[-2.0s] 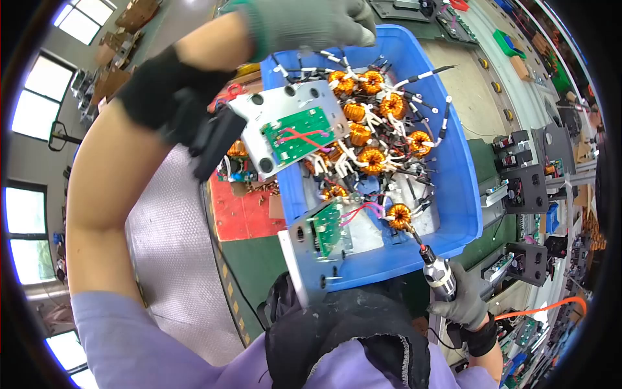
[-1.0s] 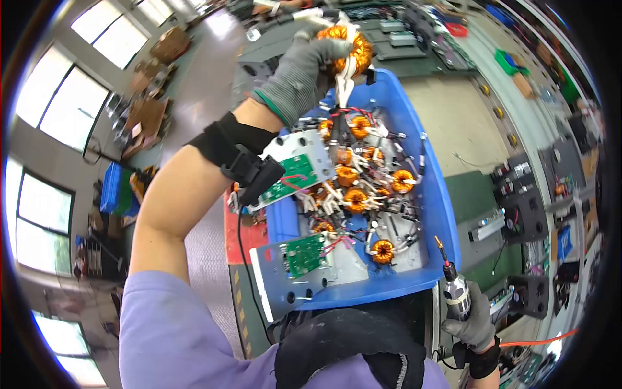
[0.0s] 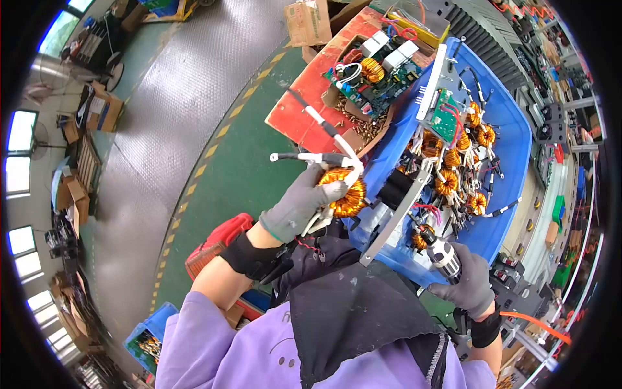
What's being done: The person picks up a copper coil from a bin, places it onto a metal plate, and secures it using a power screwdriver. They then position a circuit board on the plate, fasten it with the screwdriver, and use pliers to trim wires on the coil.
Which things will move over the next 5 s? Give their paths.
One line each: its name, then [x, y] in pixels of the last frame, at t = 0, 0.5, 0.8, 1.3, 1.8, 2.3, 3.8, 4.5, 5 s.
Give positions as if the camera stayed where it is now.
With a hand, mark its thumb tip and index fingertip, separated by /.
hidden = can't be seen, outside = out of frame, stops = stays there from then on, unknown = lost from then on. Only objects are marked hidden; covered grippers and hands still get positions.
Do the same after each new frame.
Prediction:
copper toroidal coil with white leads: [342, 192] [351, 177] [369, 175] [368, 188] [364, 195] [366, 197] [366, 206] [368, 183] [368, 183]
left hand: [346, 182]/[346, 166] [351, 163]/[357, 153] [368, 159]/[372, 152] [367, 172]/[372, 166] [367, 187]/[372, 175] [367, 189]/[368, 175] [363, 215]/[369, 184] [335, 202]/[353, 177] [369, 54]/[358, 39]
right hand: [429, 291]/[448, 247] [426, 281]/[453, 239] [430, 281]/[450, 240] [438, 284]/[453, 241] [440, 275]/[460, 237] [432, 277]/[461, 236] [437, 277]/[461, 236] [431, 280]/[454, 239] [425, 282]/[451, 249]

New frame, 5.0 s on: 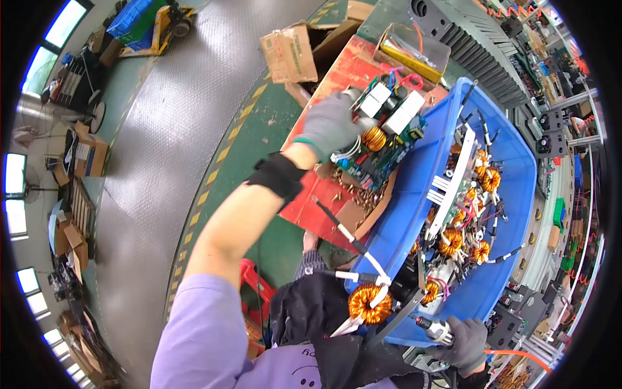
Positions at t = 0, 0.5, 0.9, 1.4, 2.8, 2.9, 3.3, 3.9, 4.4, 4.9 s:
green circuit board with coil and heat sinks: [381, 134] [384, 139] [399, 97] [387, 89] [385, 108] stops
left hand: [370, 123]/[354, 99] [379, 110]/[375, 81] [396, 56]/[397, 42] [387, 54]/[390, 45] [373, 147]/[373, 145] [380, 147]/[382, 146] [342, 164]/[354, 174] [337, 200]/[343, 198] [345, 221]/[353, 216] [406, 293]/[399, 286]

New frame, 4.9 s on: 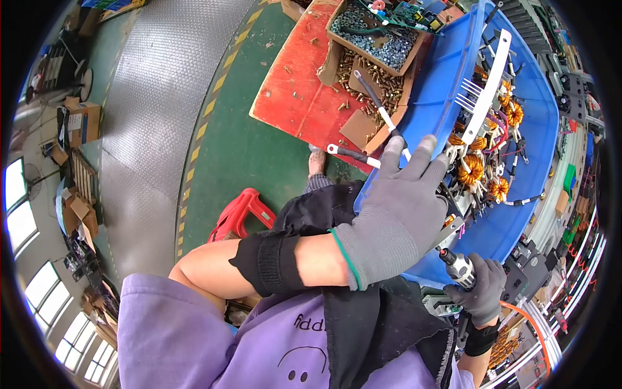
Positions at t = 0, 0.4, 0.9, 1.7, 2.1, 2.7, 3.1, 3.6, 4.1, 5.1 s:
silver and black power screwdriver: [461, 269] [461, 269] [462, 269] [464, 276] [461, 286] [456, 288] [459, 280] [457, 276] [454, 276] hidden
left hand: [433, 220]/[425, 209] [423, 219]/[421, 214] [420, 226]/[419, 219] [438, 219]/[445, 207] [430, 220]/[436, 209] [426, 225]/[430, 214] [418, 199]/[418, 191] [359, 85]/[354, 77] [436, 206]/[457, 197] [430, 205]/[431, 194]
right hand: [448, 291]/[472, 257] [445, 288]/[474, 255] [448, 285]/[474, 256] [445, 297]/[477, 261] [444, 309]/[470, 274] [437, 305]/[468, 278] [450, 292]/[476, 271] [446, 294]/[476, 265] [433, 301]/[473, 266] [450, 236]/[491, 170]

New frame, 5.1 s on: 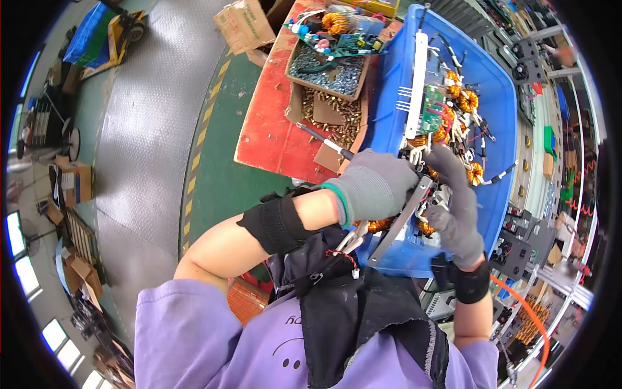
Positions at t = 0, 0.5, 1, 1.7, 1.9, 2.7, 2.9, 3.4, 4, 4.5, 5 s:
left hand: [396, 199]/[397, 190] [387, 194]/[393, 187] [347, 178]/[355, 142] [373, 251]/[377, 217] [371, 258]/[376, 236] [385, 276]/[381, 255] [386, 259]/[390, 246] [396, 251]/[403, 232] [421, 315]/[407, 245] [418, 316]/[427, 233] [396, 230]/[404, 177]
right hand: [414, 214]/[437, 152] [402, 203]/[420, 158] [425, 238]/[446, 188] [406, 241]/[420, 232] [410, 267]/[415, 247] [389, 262]/[399, 252] [394, 251]/[406, 242] [420, 242]/[420, 214] [401, 248]/[409, 238] [415, 233]/[421, 228] [485, 205]/[506, 172]

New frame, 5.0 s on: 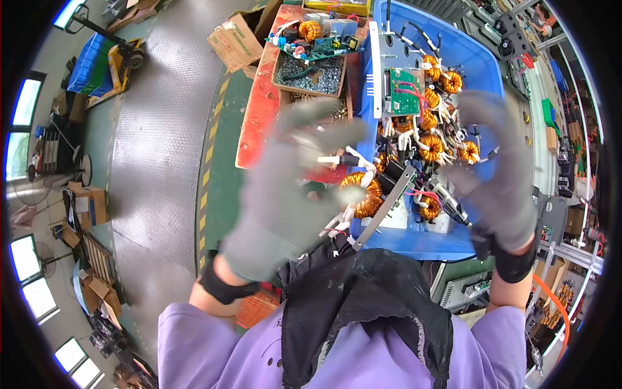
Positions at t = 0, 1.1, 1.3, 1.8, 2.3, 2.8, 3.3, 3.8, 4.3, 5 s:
copper toroidal coil with white leads: [361, 194] [361, 194] [361, 194] [361, 194] [361, 194] [408, 198] [439, 212] [433, 211] [391, 176] [391, 176]
silver and black power screwdriver: [450, 204] [490, 208] [435, 228] [378, 252] [407, 264] [427, 280] [434, 282] [442, 277] [450, 270] [440, 284]
small brass screw: hidden hidden hidden [306, 215] [359, 215] [421, 228] hidden hidden hidden hidden
left hand: [356, 190]/[352, 139] [281, 135]/[282, 128] [283, 172]/[288, 165] [296, 206]/[309, 208] [326, 195]/[328, 183] [410, 215]/[393, 204] [451, 231]/[422, 207] [449, 231]/[419, 202] [295, 173]/[294, 168] [298, 129]/[299, 126]
right hand: [449, 156]/[457, 116] [487, 225]/[494, 202] [420, 270]/[436, 208] [368, 293]/[384, 226] [401, 304]/[414, 243] [430, 320]/[437, 269] [438, 308]/[454, 271] [447, 303]/[461, 265] [441, 297]/[458, 255] [427, 308]/[445, 267]

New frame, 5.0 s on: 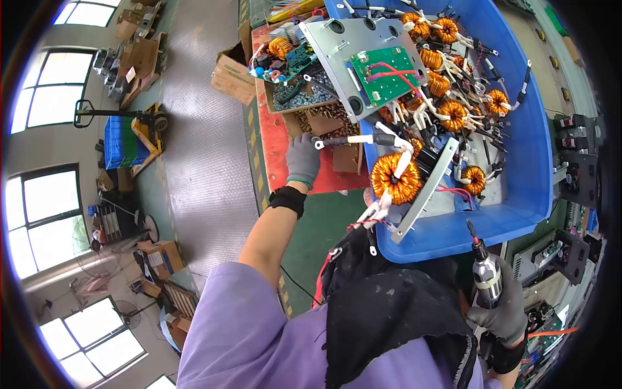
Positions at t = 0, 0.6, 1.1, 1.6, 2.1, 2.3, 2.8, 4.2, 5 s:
silver and black power screwdriver: [487, 278] [455, 286] [461, 288] [463, 269] [460, 264] [463, 259] [468, 252] [472, 254] [475, 255]
dark green-handled pliers: [291, 92] [291, 92] [291, 92] [291, 92] [291, 92] [291, 92] [291, 92] [282, 134] hidden
small brass screw: hidden [386, 257] [406, 234] [418, 219] [413, 216] [413, 213] hidden hidden hidden
left hand: [314, 144]/[315, 141] [376, 257]/[375, 204] [419, 264]/[413, 222] [367, 190]/[338, 156] [391, 182]/[372, 153] [390, 181]/[371, 154] [320, 171]/[321, 153] [292, 140]/[284, 132] [303, 120]/[296, 113]
right hand: [462, 317]/[490, 258] [448, 323]/[464, 263] [456, 322]/[470, 267] [452, 304]/[470, 256] [451, 300]/[469, 253] [457, 291]/[476, 246] [456, 296]/[478, 236] [449, 286]/[479, 232] [457, 281]/[484, 232]

